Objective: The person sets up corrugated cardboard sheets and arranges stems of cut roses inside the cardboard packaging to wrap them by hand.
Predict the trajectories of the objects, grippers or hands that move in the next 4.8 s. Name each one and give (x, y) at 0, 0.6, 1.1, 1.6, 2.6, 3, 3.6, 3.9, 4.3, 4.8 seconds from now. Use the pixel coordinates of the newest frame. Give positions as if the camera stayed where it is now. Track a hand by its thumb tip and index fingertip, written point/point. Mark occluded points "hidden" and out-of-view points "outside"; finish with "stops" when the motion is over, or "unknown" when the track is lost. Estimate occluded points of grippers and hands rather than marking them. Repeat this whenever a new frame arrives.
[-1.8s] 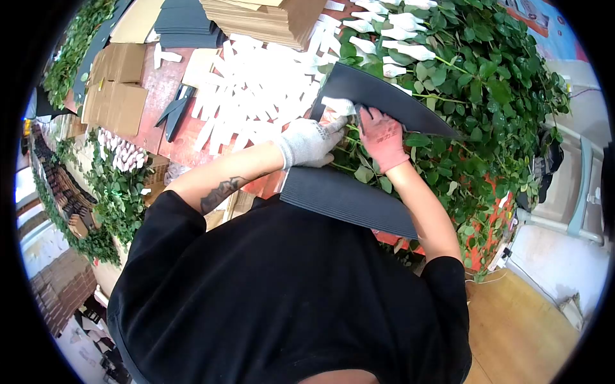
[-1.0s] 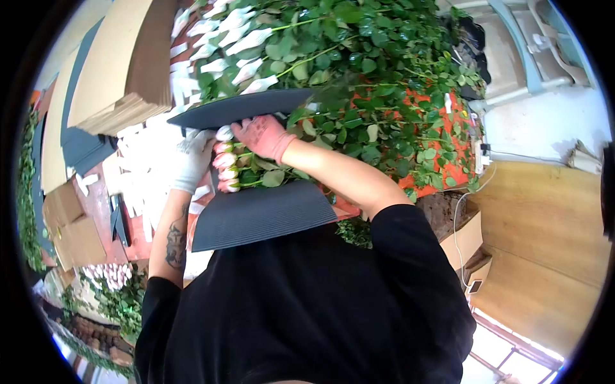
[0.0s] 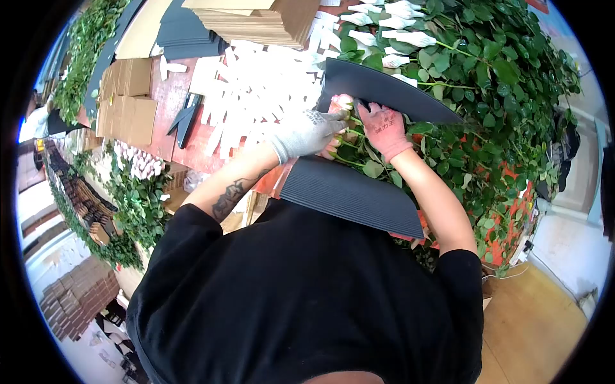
black corrugated cardboard sheet: (183, 21) (183, 21) (183, 21) (183, 21) (183, 21) (183, 21) (183, 21) (183, 21) (183, 21) outside
left hand: (331, 131)/(343, 123) (330, 103)/(348, 105) (309, 136)/(311, 128) (314, 120)/(320, 111) (309, 142)/(325, 140) (309, 142)/(324, 139) (313, 139)/(334, 127) (321, 128)/(332, 115) (182, 31)/(187, 12) (171, 30)/(184, 18)
right hand: (367, 113)/(359, 102) (368, 120)/(363, 111) (357, 122)/(358, 107) (354, 134)/(355, 119) (343, 164)/(349, 151) (345, 159)/(349, 147) (352, 139)/(354, 125) (355, 123)/(358, 109) (359, 134)/(357, 117) (367, 144)/(372, 124)

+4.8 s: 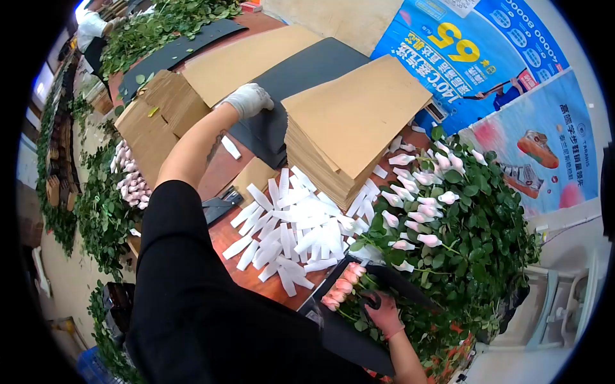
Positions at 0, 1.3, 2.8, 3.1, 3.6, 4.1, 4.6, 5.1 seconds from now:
black corrugated cardboard sheet: (298, 79) (431, 289) (387, 268) (382, 267) (387, 266) (386, 270) (379, 274) (381, 270)
small brown cardboard piece: (254, 178) (254, 178) (254, 178) (254, 178) (254, 178) (268, 176) (354, 290) (347, 286)
left hand: (252, 109)/(268, 105) (405, 337)/(422, 326) (320, 290)/(311, 280) (203, 175)/(192, 158) (254, 181)/(243, 170) (270, 195)/(254, 164) (337, 290)/(352, 273) (333, 283)/(328, 265)
right hand: (364, 305)/(372, 291) (439, 327)/(441, 308) (345, 313)/(343, 293) (345, 314)/(344, 295) (345, 315)/(344, 295) (343, 313)/(342, 294) (348, 308)/(361, 279) (350, 289)/(359, 274)

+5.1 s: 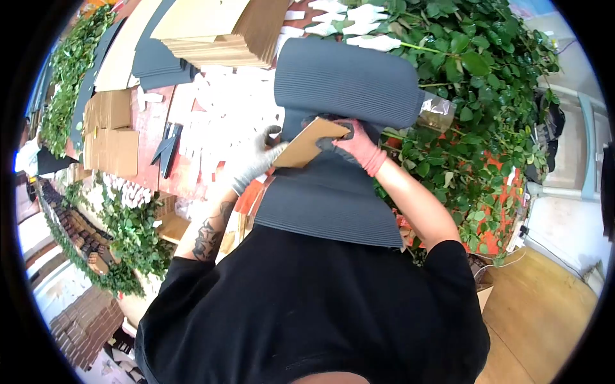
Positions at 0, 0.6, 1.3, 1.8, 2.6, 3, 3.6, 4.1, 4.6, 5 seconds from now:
black corrugated cardboard sheet: (341, 106) (329, 108) (356, 92) (341, 125) (352, 107) (349, 103) (348, 110) (347, 112) (342, 111) (341, 114)
small brown cardboard piece: (310, 142) (409, 72) (475, 105) (420, 96) (433, 96) (363, 171) (328, 145) (321, 145) (322, 142) (321, 149)
left hand: (284, 145)/(275, 130) (289, 152)/(284, 122) (283, 151)/(278, 115) (285, 152)/(287, 125) (293, 136)/(292, 144) (297, 137)/(295, 142) (291, 157)/(285, 160) (287, 153)/(288, 159) (284, 146)/(281, 159) (291, 166)/(286, 168)
right hand: (324, 145)/(326, 123) (435, 71)/(432, 61) (496, 128)/(499, 112) (443, 73)/(439, 68) (460, 86)/(459, 79) (371, 143)/(371, 125) (344, 141)/(348, 130) (340, 139)/(342, 141) (339, 136)/(342, 138) (342, 143)/(342, 143)

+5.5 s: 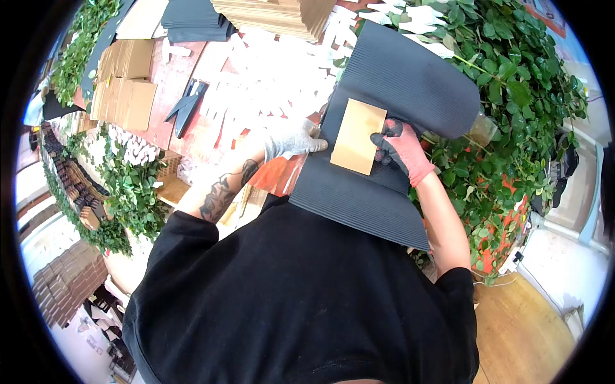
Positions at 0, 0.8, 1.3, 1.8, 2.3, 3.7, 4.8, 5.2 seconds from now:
black corrugated cardboard sheet: (386, 106) (386, 102) (389, 99) (396, 119) (389, 108) stops
bunch of roses with white bud sleeves: hidden hidden hidden hidden hidden hidden (450, 31) (461, 40)
left hand: (326, 146)/(312, 149) (324, 145)/(315, 147) (343, 155)/(358, 136) (346, 151)/(361, 141) (347, 151)/(369, 134) (333, 120)/(324, 124) (334, 148)/(351, 135) (340, 149)/(352, 134)
right hand: (374, 136)/(375, 134) (366, 129)/(372, 124) (368, 134)/(381, 137) (371, 88)/(378, 52) (372, 134)/(373, 100) (356, 163)/(348, 123) (462, 67)/(471, 32) (463, 41)/(474, 24)

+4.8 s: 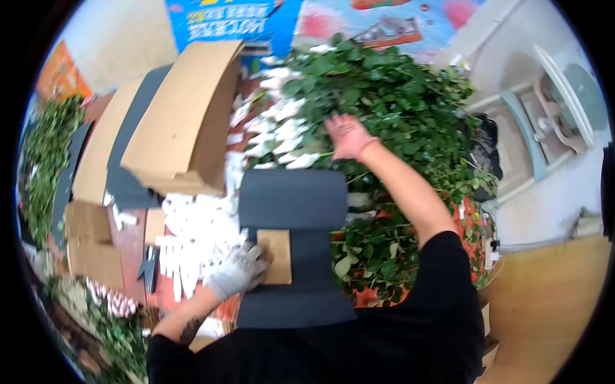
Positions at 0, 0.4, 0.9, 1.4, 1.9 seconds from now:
bunch of roses with white bud sleeves: (312, 132) (325, 132) (386, 79) (433, 105) (447, 142)
left hand: (261, 277)/(269, 263) (266, 276)/(270, 261) (262, 280)/(269, 263) (449, 129)/(439, 109) (450, 160)/(450, 148)
right hand: (334, 157)/(329, 120) (327, 132)/(331, 108) (392, 90)/(402, 73) (432, 114)/(443, 95) (443, 136)/(453, 113)

